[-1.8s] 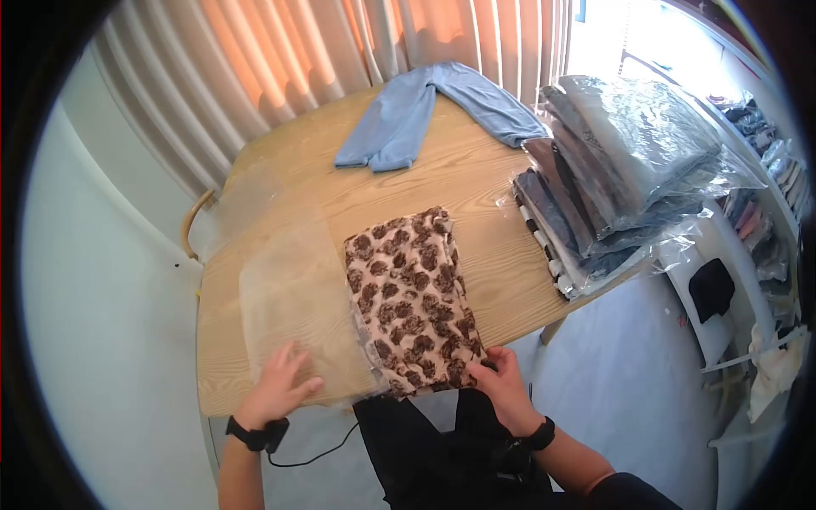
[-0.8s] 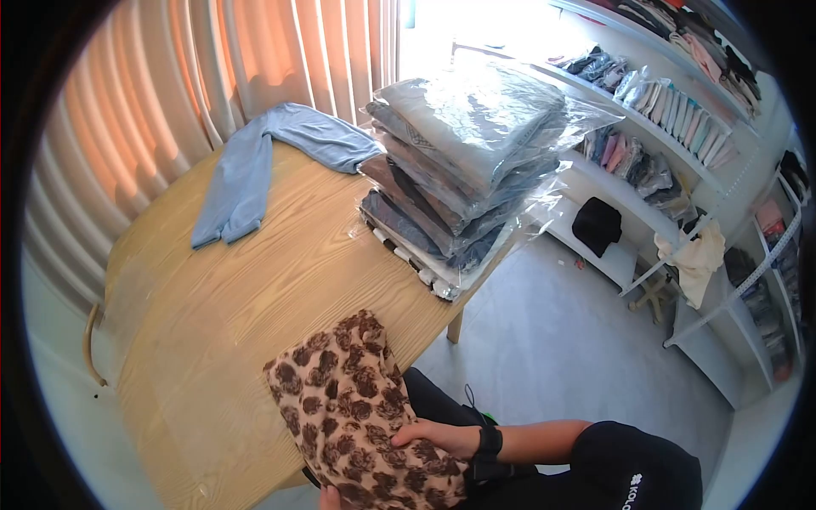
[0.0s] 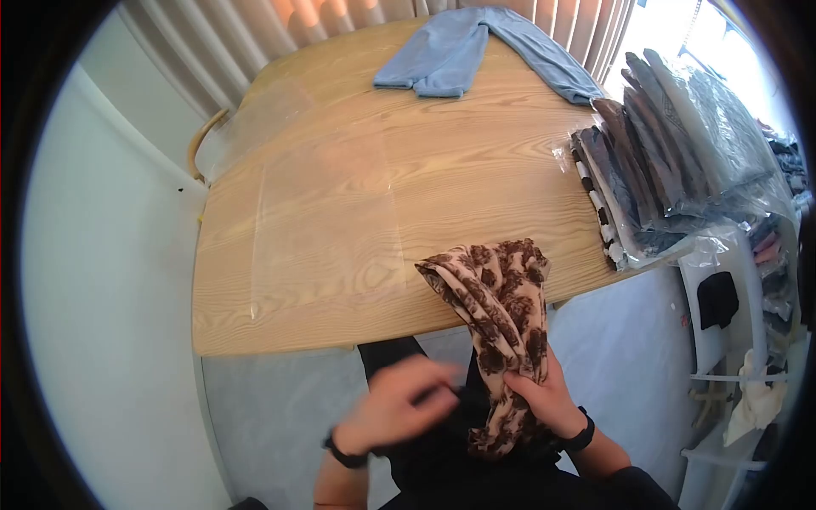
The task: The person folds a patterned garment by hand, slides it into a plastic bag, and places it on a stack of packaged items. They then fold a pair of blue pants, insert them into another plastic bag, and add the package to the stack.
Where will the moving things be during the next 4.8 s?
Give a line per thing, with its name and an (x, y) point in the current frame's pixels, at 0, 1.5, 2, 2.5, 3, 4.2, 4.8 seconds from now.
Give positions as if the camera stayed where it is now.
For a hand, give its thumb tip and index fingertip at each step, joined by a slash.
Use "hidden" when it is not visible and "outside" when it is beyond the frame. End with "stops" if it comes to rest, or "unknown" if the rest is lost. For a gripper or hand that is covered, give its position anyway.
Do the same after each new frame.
leopard-print garment: (504, 325) (420, 302) (404, 264) (406, 197) (427, 230) (443, 258) (514, 323)
clear plastic bag: (326, 227) (384, 273) (416, 251) (421, 221) (426, 237) (451, 268) (521, 325)
left hand: (449, 399)/(458, 372) (420, 393)/(462, 357) (448, 366)/(470, 337) (473, 369)/(498, 332) (387, 330)/(376, 311) (468, 406)/(462, 370) (370, 395)/(364, 340)
right hand: (505, 378)/(512, 332) (459, 394)/(454, 337) (439, 359)/(435, 306) (416, 237)/(444, 184) (462, 246)/(481, 195) (544, 371)/(520, 338) (573, 377)/(561, 303)

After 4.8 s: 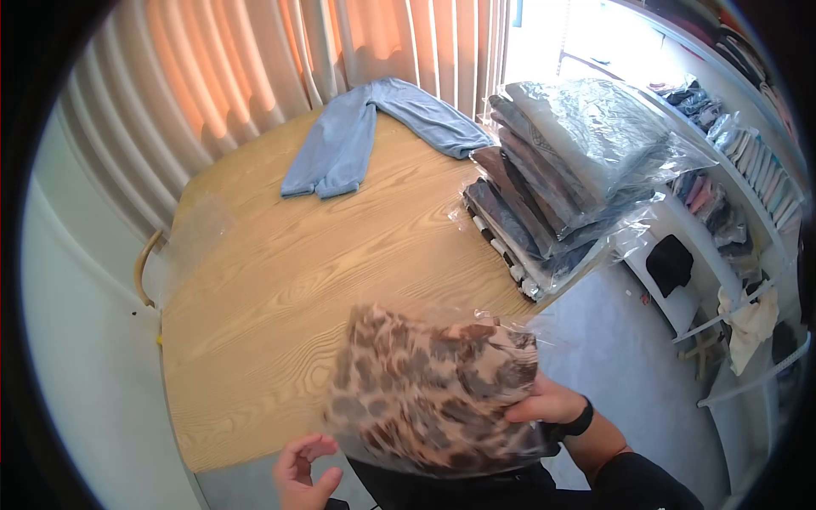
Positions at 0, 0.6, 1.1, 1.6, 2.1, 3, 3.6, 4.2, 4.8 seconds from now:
leopard-print garment: (436, 389) (462, 438) (424, 379) (419, 403) (458, 330) (596, 103) (598, 109) stops
clear plastic bag: (442, 389) (463, 434) (427, 383) (423, 403) (476, 311) (599, 108) (601, 114) stops
left hand: (337, 475)/(319, 434) (477, 484)/(474, 411) (416, 408)/(397, 375) (431, 448)/(398, 410) (354, 456)/(345, 400) (342, 379)/(357, 368) (356, 387)/(358, 376) (271, 410)/(263, 403) (274, 404)/(269, 402)
right hand: (501, 417)/(473, 360) (532, 449)/(488, 441) (544, 327)/(496, 344) (472, 396)/(449, 403) (541, 364)/(531, 289) (661, 77)/(645, 81) (681, 197)/(701, 150) (369, 239)/(371, 230) (297, 220)/(297, 199)

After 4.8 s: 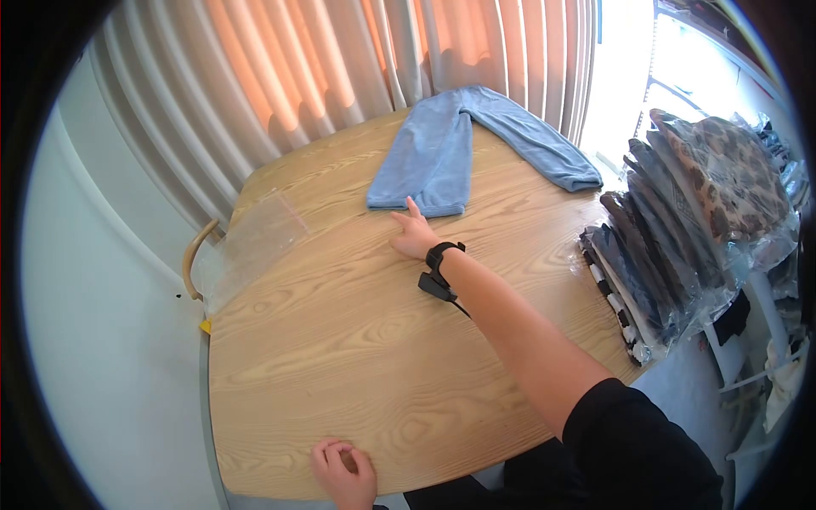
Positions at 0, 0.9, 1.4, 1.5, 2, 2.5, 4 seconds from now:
blue fleece pants: (451, 117) (444, 118) (425, 136) (422, 139) (405, 388) (284, 411) (315, 406)
blue fleece top: (449, 189) (449, 189) (448, 221) (451, 232) (524, 502) (433, 413) (451, 184)
left hand: (354, 456)/(349, 454) (352, 456)/(347, 455) (351, 456)/(345, 458) (351, 454)/(344, 456) (339, 414)/(356, 408) unknown
right hand: (391, 241)/(390, 215) (393, 243)/(398, 213) (390, 289)/(378, 264) (381, 305)/(361, 272) unknown

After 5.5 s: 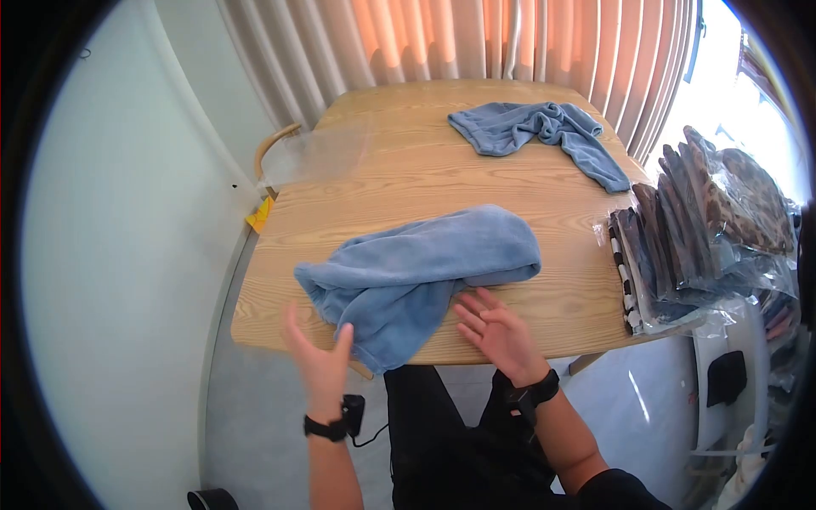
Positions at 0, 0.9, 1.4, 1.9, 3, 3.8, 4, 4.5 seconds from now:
blue fleece pants: (414, 270) (379, 123) (385, 302) (371, 300) (353, 308) (398, 288) (403, 286) (410, 284)
left hand: (345, 329)/(292, 303) (191, 145)/(197, 134) (216, 346)/(212, 334) (301, 304)/(281, 285) unknown
right hand: (485, 315)/(477, 289) (584, 75)/(580, 72) (514, 338)/(507, 312) (442, 228)/(440, 242) (332, 227)/(324, 243) (549, 205)/(559, 194) (559, 233)/(568, 224) (521, 248)/(529, 231)

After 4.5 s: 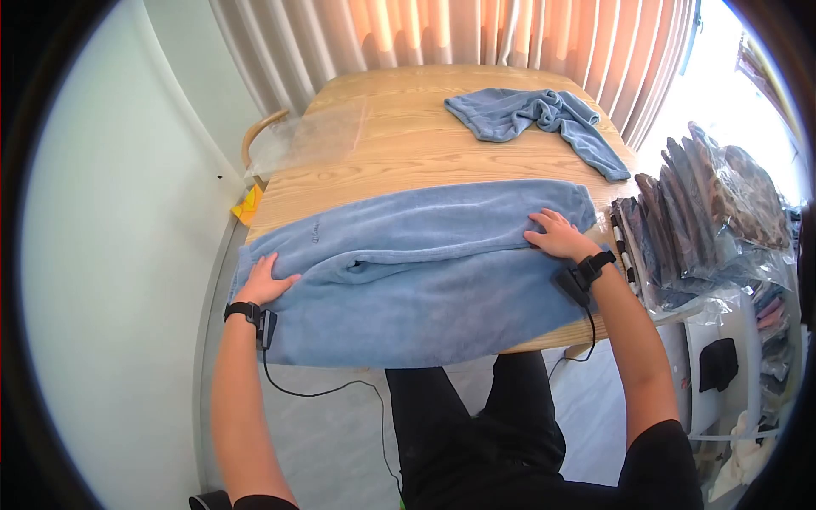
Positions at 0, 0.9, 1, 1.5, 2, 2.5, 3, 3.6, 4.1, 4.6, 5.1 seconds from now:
blue fleece pants: (414, 274) (426, 270) (427, 270) (425, 269) (425, 272) (383, 317) (380, 253) (408, 278) (431, 272) (429, 292) (427, 293)
left hand: (295, 275)/(276, 254) (308, 336)/(294, 320) (305, 338)/(294, 321) (296, 348)/(287, 328) (239, 360)/(237, 344) (171, 377)/(174, 377) (213, 321)/(208, 331) (220, 311)/(208, 299) (216, 300)/(223, 291) (231, 320)/(235, 316) (249, 317)/(229, 296)
right hand: (528, 236)/(534, 219) (587, 452)/outside (586, 470)/outside (619, 330)/(639, 282) (610, 339)/(609, 307) (642, 297)/(641, 290) (517, 189)/(531, 179) (602, 212)/(607, 202) (626, 200)/(628, 194) (609, 238)/(613, 218) (605, 233)/(619, 202)

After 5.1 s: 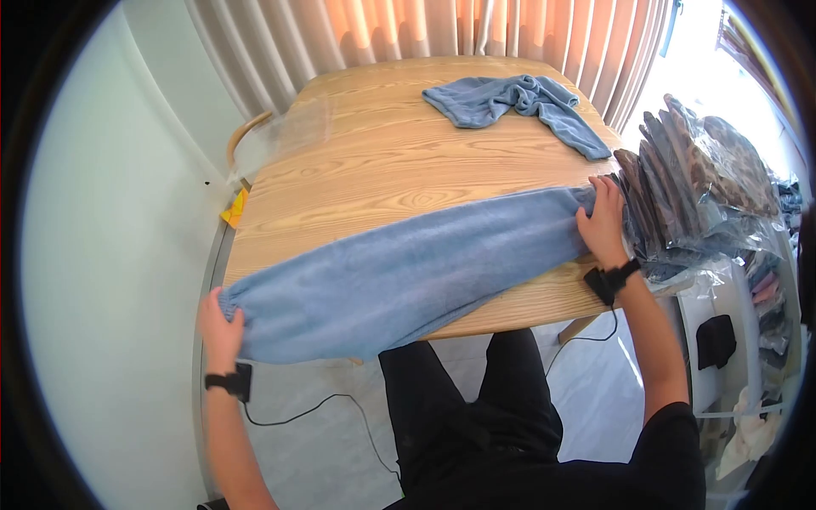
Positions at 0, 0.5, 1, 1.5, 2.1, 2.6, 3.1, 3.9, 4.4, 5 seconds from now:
blue fleece pants: (408, 274) (415, 273) (417, 274) (404, 278) (402, 274) (399, 275) (417, 275) (428, 273) (439, 271) (465, 245)
left hand: (239, 312)/(219, 293) (336, 334)/(307, 299) (288, 330)/(266, 308) (287, 330)/(266, 309) (413, 296)/(405, 285) (419, 286)/(395, 280) (442, 300)/(429, 274) (367, 306)/(351, 291) (377, 308)/(350, 286) (413, 387)/(395, 284)
right hand: (585, 208)/(596, 176) (577, 221)/(568, 220) (578, 180)/(581, 166) (485, 281)/(466, 260) (446, 284)/(440, 268) (493, 265)/(496, 242) (547, 231)/(547, 217) (423, 367)/(396, 328) (486, 335)/(491, 281) (511, 284)/(519, 244)

